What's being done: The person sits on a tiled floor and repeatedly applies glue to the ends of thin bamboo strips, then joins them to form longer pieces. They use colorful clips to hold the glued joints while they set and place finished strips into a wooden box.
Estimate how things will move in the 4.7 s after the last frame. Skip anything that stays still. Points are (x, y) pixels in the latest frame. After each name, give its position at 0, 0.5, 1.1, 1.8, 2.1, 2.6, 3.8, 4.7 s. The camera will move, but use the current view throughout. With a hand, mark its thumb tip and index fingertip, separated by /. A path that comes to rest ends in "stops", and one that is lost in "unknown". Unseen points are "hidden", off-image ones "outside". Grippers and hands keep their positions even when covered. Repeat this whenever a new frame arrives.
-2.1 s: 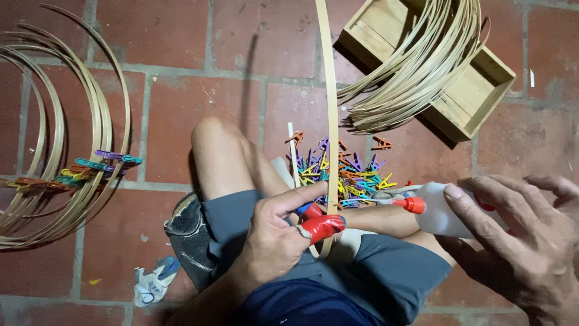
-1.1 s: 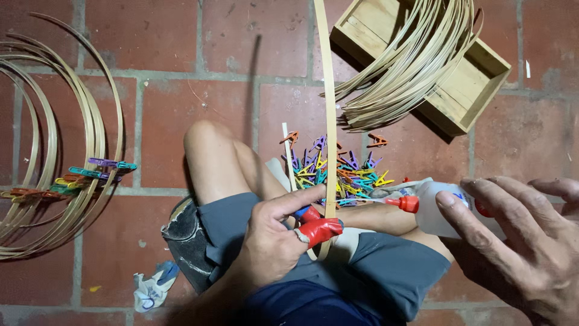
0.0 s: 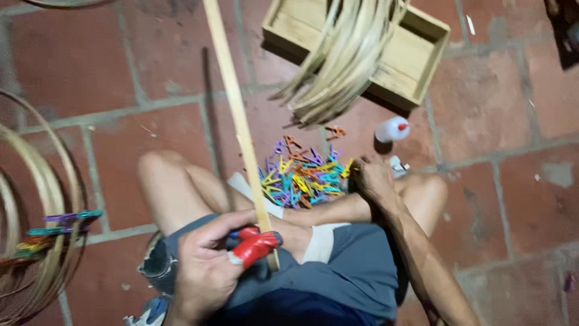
single curved bamboo strip: (248, 158) (288, 155) (324, 158) (273, 162) (289, 159) (332, 147) (254, 9) outside
yellow clip: hidden (345, 190) (329, 248) (298, 239) (303, 239) (322, 246) (232, 93) outside
orange clip: hidden hidden hidden hidden hidden hidden (161, 118) outside
left hand: (259, 244)/(259, 217) (281, 250)/(288, 226) (302, 273)/(301, 245) (270, 264)/(270, 235) (275, 257)/(277, 234) (297, 261)/(291, 251) (201, 219)/(204, 213) (5, 281)/(7, 261)
right hand: (358, 171)/(360, 168) (364, 202)/(354, 181) (346, 265)/(332, 240) (349, 150)/(343, 139) (339, 146)/(335, 139) (318, 235)/(313, 197) (289, 187)/(286, 171) (305, 184)/(308, 177)

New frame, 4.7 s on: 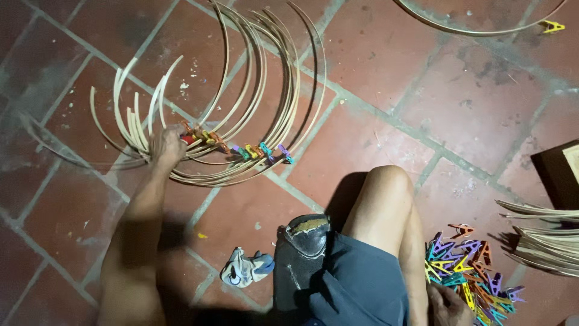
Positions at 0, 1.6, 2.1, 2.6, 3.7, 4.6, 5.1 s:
single curved bamboo strip: (192, 131) (276, 126) (331, 156) (378, 177) stops
yellow clip: (206, 137) (278, 127) (331, 148) (381, 162) stops
orange clip: (190, 129) (275, 113) (334, 137) (389, 149) stops
bundle of joined bamboo strips: (249, 156) (532, 254) outside outside outside outside outside
teal clip: (289, 158) hidden hidden hidden hidden (555, 325) (526, 315)
purple clip: (283, 151) hidden hidden outside hidden outside outside
green clip: hidden hidden hidden outside hidden (450, 277) (462, 279)
yellow clip: hidden hidden hidden hidden hidden (445, 280) (460, 288)
left hand: (181, 141)/(191, 129) (247, 114)/(246, 106) (303, 131)/(299, 128) (168, 116)/(180, 93) outside outside outside
right hand: (429, 283)/(435, 278) (483, 278)/(474, 262) unknown

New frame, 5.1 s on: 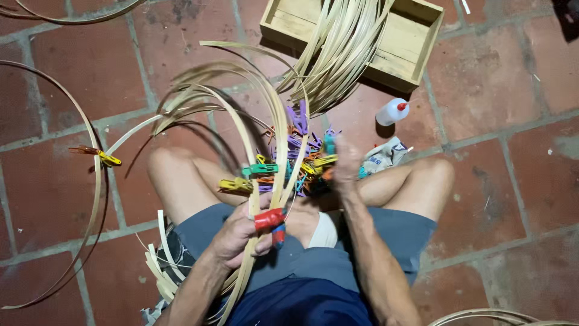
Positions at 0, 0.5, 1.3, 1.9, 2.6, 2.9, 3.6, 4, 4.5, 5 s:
bundle of joined bamboo strips: (270, 190) (278, 193) (278, 195) (283, 202) (279, 204) (282, 197) (266, 189) (264, 185) (243, 189) (258, 196)
purple clip: (299, 118) (310, 140) hidden hidden hidden hidden hidden hidden hidden hidden
green clip: (261, 169) (273, 182) (265, 181) (276, 186) (312, 157) (326, 146) hidden hidden hidden hidden
yellow clip: (235, 185) (254, 196) (245, 199) (258, 200) (270, 202) (274, 203) hidden hidden hidden hidden
orange clip: (234, 194) (243, 200) (232, 202) (246, 205) (254, 205) (256, 202) (313, 147) hidden hidden hidden
left hand: (276, 214)/(288, 201) (292, 217)/(297, 213) (286, 219)/(297, 208) (287, 218)/(298, 219) (300, 233)/(296, 229) (294, 227)/(291, 234) (278, 222)/(271, 211) (273, 214)/(267, 197) (264, 213)/(264, 191) (275, 218)/(275, 205)
right hand: (333, 139)/(324, 149) (310, 144)/(315, 125) (309, 161)/(304, 144) (308, 176)/(306, 174) (279, 200)/(275, 181) (318, 148)/(320, 141) (312, 136)/(309, 140) (305, 179)/(308, 179) (285, 193)/(286, 193) (289, 175)/(295, 160)

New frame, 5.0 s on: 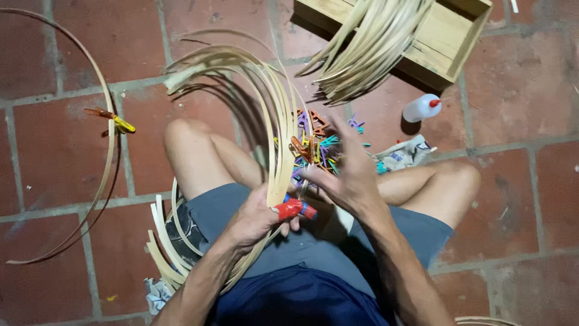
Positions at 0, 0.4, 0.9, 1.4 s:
bundle of joined bamboo strips: (280, 181) (276, 179) (259, 165) (249, 165)
orange clip: (300, 150) (324, 170) hidden hidden
left hand: (295, 206)/(295, 193) (291, 201)/(294, 189) (271, 185)/(278, 178) (268, 183)/(275, 180)
right hand: (313, 164)/(322, 149) (331, 143)/(320, 138) (309, 162)/(313, 158) (277, 193)/(281, 179)

